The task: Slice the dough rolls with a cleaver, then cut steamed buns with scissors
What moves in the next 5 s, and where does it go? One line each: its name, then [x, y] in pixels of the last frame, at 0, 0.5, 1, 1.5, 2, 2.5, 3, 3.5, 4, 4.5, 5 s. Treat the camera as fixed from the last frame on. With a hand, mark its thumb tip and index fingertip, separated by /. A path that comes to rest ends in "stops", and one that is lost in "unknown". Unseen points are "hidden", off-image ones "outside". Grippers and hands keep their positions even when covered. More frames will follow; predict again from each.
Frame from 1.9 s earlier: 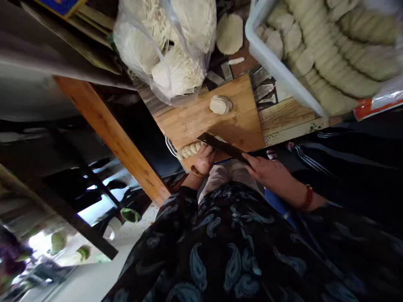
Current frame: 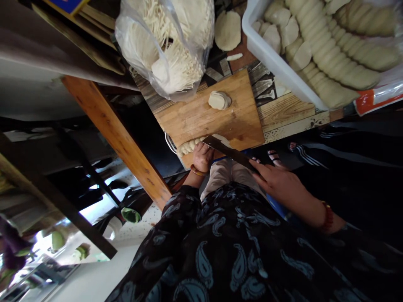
cleaver: [227, 151] [225, 149] [223, 146] [219, 144] [225, 145] [224, 147] [221, 149] [220, 148] [216, 145] [213, 142] [221, 146]
right hand: [255, 175]/[249, 162] [252, 173]/[247, 161] [249, 169]/[245, 156] [244, 163]/[241, 151] [250, 163]/[245, 152] [253, 170]/[247, 156] [250, 171]/[245, 158] [246, 171]/[242, 158] [242, 167]/[239, 155] [237, 163]/[235, 151] [245, 164]/[241, 153]

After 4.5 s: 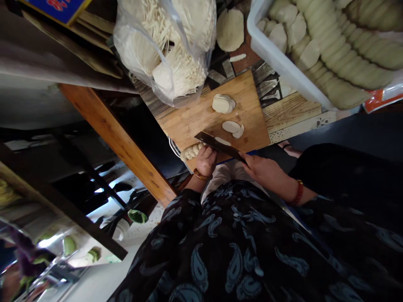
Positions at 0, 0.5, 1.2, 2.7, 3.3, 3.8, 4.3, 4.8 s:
cleaver: [218, 145] [226, 148] [226, 152] [217, 147] [212, 144] [227, 143] [224, 153] [224, 154]
right hand: [243, 165]/[240, 153] [252, 166]/[247, 154] [256, 175]/[250, 161] [245, 166]/[241, 155] [239, 161]/[236, 151] [255, 165]/[250, 153] [252, 175]/[247, 162] [253, 175]/[247, 162]

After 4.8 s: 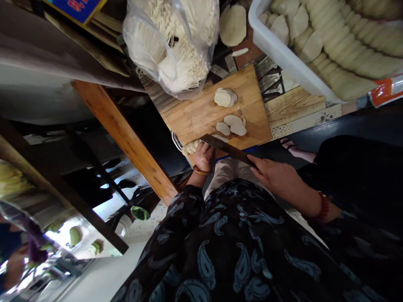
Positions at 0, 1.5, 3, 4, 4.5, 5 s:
cleaver: [225, 148] [214, 142] [219, 147] [217, 145] [212, 143] [200, 139]
right hand: [253, 169]/[248, 156] [240, 158]/[238, 148] [247, 168]/[243, 156] [243, 165]/[240, 155] [239, 161]/[237, 152] [226, 154]/[225, 147]

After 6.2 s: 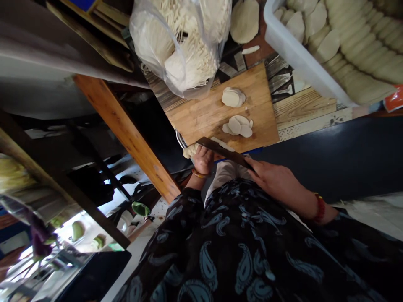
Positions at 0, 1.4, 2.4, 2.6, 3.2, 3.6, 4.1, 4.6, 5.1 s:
cleaver: [221, 150] [213, 143] [221, 148] [224, 150] [230, 129] [239, 133] [277, 119] [310, 110] [337, 92]
left hand: [211, 150]/[215, 152] [212, 151]/[217, 150] [210, 149]/[213, 147] [210, 149]/[211, 145] [204, 122]/[216, 124] [219, 137]/[221, 131] [220, 128]/[217, 121] [223, 137]/[224, 135] [224, 137]/[223, 133]
right hand: [250, 173]/[245, 160] [239, 162]/[237, 154] [252, 166]/[247, 152] [255, 168]/[250, 153] [253, 162]/[255, 168] [256, 165]/[264, 174] [280, 164]/[286, 177] [304, 154]/[309, 168] [331, 144]/[336, 159]

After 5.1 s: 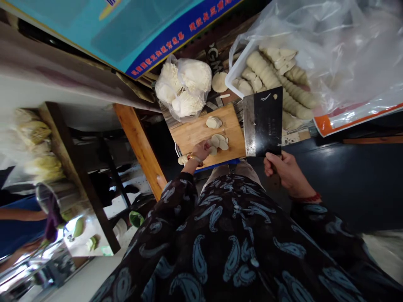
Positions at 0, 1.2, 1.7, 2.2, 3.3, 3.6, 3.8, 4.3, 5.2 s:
cleaver: [263, 123] [222, 125] [223, 124] [227, 122] [236, 119] [234, 118] [235, 117] [252, 116] [300, 100]
bunch of oval dough slices: [219, 143] [219, 142] [219, 144] [221, 143] [220, 142] [220, 144] [214, 144] [222, 145] [252, 91]
left hand: [211, 150]/[210, 148] [212, 146]/[212, 143] [212, 147]/[212, 145] [224, 145]/[221, 142] [219, 145]/[217, 139] [216, 148]/[214, 142] [213, 148]/[211, 143] [225, 144]/[223, 140] [249, 90]/[252, 86]
right hand: [264, 154]/[271, 164] [241, 148]/[243, 153] [242, 147]/[243, 152] [245, 147]/[249, 153] [250, 144]/[254, 151] [249, 143]/[252, 149] [250, 142]/[254, 149] [263, 141]/[265, 148] [299, 136]/[297, 147]

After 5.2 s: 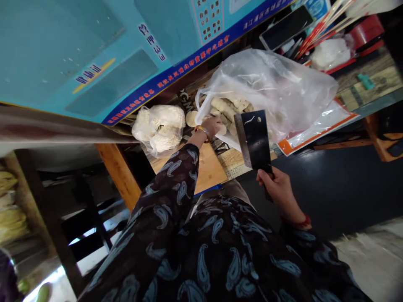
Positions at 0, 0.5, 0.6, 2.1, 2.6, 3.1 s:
cleaver: [254, 140] [258, 137] [257, 136] [277, 129] stops
left hand: [219, 127]/[221, 123] [220, 129]/[222, 128] [219, 127]/[221, 126] [236, 117]/[243, 115] [240, 110]/[245, 104] [240, 133]/[241, 136]
right hand: [259, 170]/[260, 179] [262, 168]/[263, 176] [261, 168]/[262, 176] [272, 159]/[271, 168] stops

